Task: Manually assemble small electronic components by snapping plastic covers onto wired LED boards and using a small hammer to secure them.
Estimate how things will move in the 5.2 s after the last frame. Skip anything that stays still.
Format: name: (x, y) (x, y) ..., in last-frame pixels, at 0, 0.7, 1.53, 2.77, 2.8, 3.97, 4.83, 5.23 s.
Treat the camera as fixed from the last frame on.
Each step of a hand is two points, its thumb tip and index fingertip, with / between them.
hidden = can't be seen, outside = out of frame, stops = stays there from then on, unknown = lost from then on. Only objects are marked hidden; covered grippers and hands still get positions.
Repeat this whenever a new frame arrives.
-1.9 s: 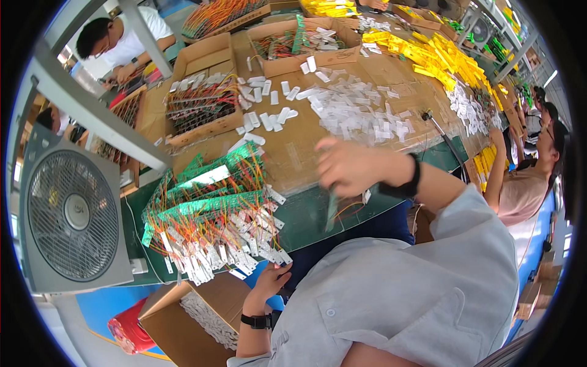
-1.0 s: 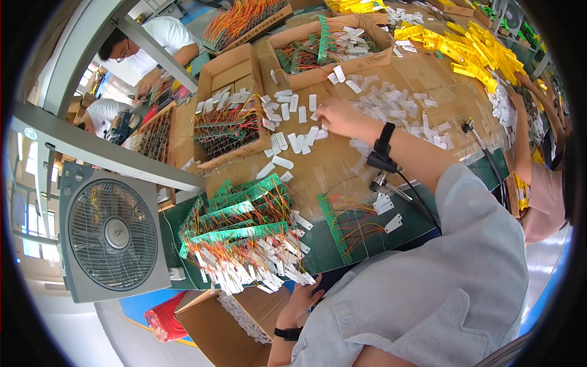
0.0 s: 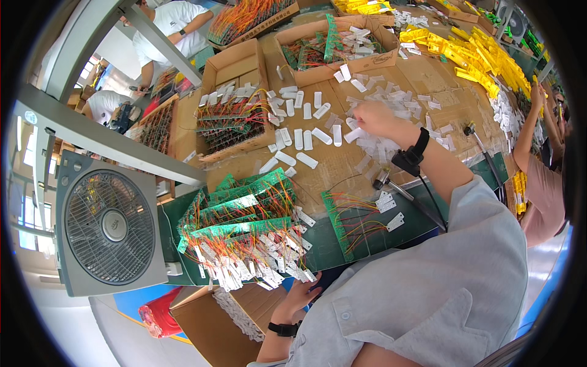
right hand: (356, 122)/(357, 119) (377, 112)/(373, 105) (354, 91)/(356, 90) (311, 130)/(304, 128) (309, 131)/(302, 129) (302, 144)/(296, 136) (369, 110)/(363, 106) (258, 166)/(254, 163)

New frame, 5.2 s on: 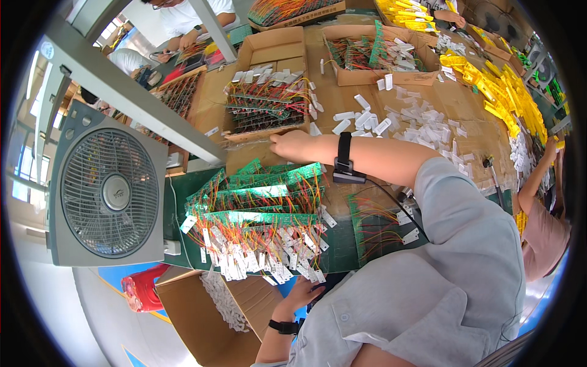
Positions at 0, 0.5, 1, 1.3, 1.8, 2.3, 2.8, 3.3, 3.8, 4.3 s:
left hand: (324, 290)/(325, 277) (321, 291)/(324, 277) (322, 291)/(323, 276) (320, 291)/(323, 275) (319, 291)/(320, 275) (319, 289)/(319, 273) (318, 289)/(318, 274) (319, 288)/(318, 271) (319, 288)/(319, 271) (352, 285)/(339, 288)
right hand: (282, 155)/(278, 151) (295, 161)/(293, 148) (352, 128)/(350, 126) (391, 134)/(391, 132) (312, 167)/(300, 162) (313, 175)/(303, 173) (323, 159)/(317, 158) (325, 177)/(316, 175) (364, 158)/(359, 151) (359, 174)/(358, 168)

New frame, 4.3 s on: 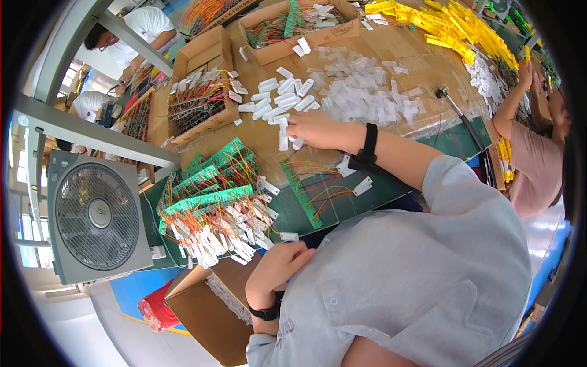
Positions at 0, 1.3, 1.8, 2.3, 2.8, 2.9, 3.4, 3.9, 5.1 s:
green circuit board with wired LED plates: (301, 194) (294, 188) (294, 188) (292, 185) (291, 185) (291, 185) (290, 186) (295, 189) (297, 194)
white plastic LED housing: (298, 143) (372, 186) (356, 184) (350, 182) (349, 196) (351, 189) (353, 201) stops
translucent plastic cover: hidden hidden hidden hidden hidden hidden hidden (407, 106) (353, 199)
left hand: (312, 250)/(302, 256) (339, 194)/(336, 191) (344, 190)/(335, 200) (339, 194)/(332, 195) (326, 194)/(324, 194) (331, 196)/(328, 195) (334, 197)/(332, 189) (334, 208)/(335, 203) (338, 204)/(340, 195)
right hand: (301, 141)/(297, 135) (370, 176)/(380, 178) (361, 171)/(364, 177) (353, 181)/(353, 178) (350, 194)/(351, 190) (353, 188)/(353, 185) (358, 187)/(362, 181) (403, 102)/(405, 98) (363, 200)/(360, 194)

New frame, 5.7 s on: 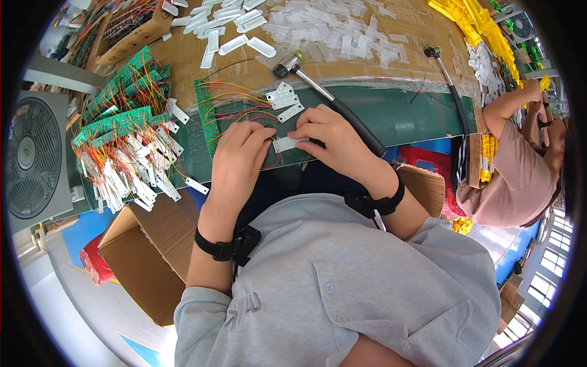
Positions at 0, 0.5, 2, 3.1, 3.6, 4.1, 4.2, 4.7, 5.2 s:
small hammer with black handle: (333, 99) (333, 99) (333, 99) (338, 100) (361, 161) (315, 171) (315, 169) (354, 121) (367, 114)
white plastic LED housing: (290, 143) (290, 143) (290, 145) (291, 143) (291, 143) (291, 143) (290, 143) (290, 143) (292, 156)
translucent plastic cover: (289, 143) (290, 143) (288, 145) (291, 143) (291, 143) (291, 143) (290, 143) (290, 143) (292, 156)
left hand: (268, 147)/(270, 136) (274, 157)/(273, 140) (279, 157)/(271, 141) (280, 157)/(278, 144) (278, 156)/(277, 142) (281, 155)/(266, 130) (281, 155)/(265, 128) (281, 159)/(272, 133) (275, 165)/(281, 150)
right hand: (300, 149)/(296, 139) (300, 148)/(297, 139) (299, 149)/(295, 141) (341, 106)/(347, 97) (370, 171)/(365, 152) (342, 177)/(327, 158) (341, 175)/(327, 157) (374, 130)/(369, 115) (386, 64)/(398, 67)

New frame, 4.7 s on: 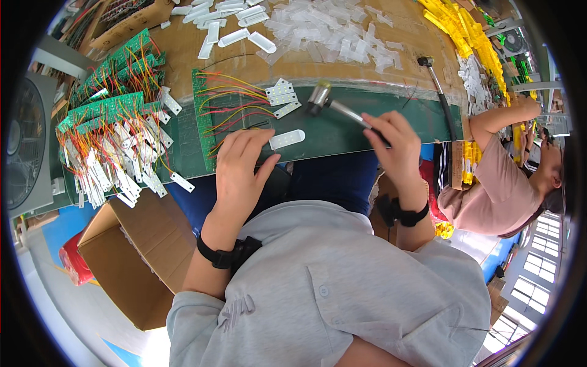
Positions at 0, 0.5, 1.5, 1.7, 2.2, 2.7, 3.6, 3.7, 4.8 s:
small hammer with black handle: (358, 119) (372, 112) stops
white plastic LED housing: (287, 139) (289, 152) (282, 164) stops
white plastic LED housing: (261, 42) (261, 42) (277, 37) (301, 90) (288, 116) (287, 110) (283, 126) stops
translucent plastic cover: (287, 139) (289, 152) (282, 164) stops
translucent plastic cover: hidden (385, 63) (381, 101) (381, 101) (381, 101) (381, 101) (381, 101) (381, 101) (282, 125)
left hand: (274, 157)/(268, 130) (268, 163)/(275, 147) (273, 117)/(270, 112) (266, 116)/(268, 107) (267, 136)/(275, 125) (260, 128)/(260, 115) (262, 135)/(265, 117) (260, 133)/(264, 116) (271, 141)/(273, 118)
right hand: (367, 133)/(364, 117) (380, 70)/(391, 74) (285, 53)/(292, 44) (320, 93)/(319, 86) (304, 116)/(297, 106) (294, 107)/(293, 101) (360, 100)/(366, 92) (379, 96)/(385, 89) (295, 137)/(299, 124)

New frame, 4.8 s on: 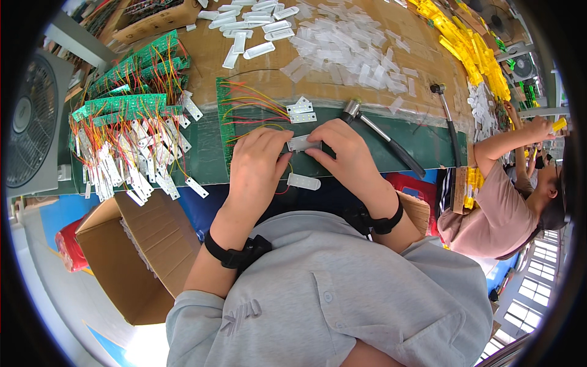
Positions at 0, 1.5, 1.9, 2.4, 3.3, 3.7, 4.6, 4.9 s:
small hammer with black handle: (388, 139) (363, 153) (345, 156) (342, 147) (381, 144) stops
white plastic LED housing: (259, 50) (259, 50) (259, 50) (259, 50) (259, 50) (259, 50) (318, 86) (327, 130)
left hand: (287, 156)/(291, 135) (289, 158)/(293, 147) (287, 156)/(291, 143) (287, 157)/(282, 125) (287, 155)/(294, 142) (291, 157)/(292, 145) (280, 128)/(279, 116) (277, 121)/(283, 100)
right hand: (310, 155)/(316, 143) (360, 159)/(357, 136) (348, 164)/(334, 141) (336, 160)/(325, 136) (398, 105)/(405, 111) (347, 89)/(348, 82) (316, 98)/(314, 74) (326, 125)/(328, 116)

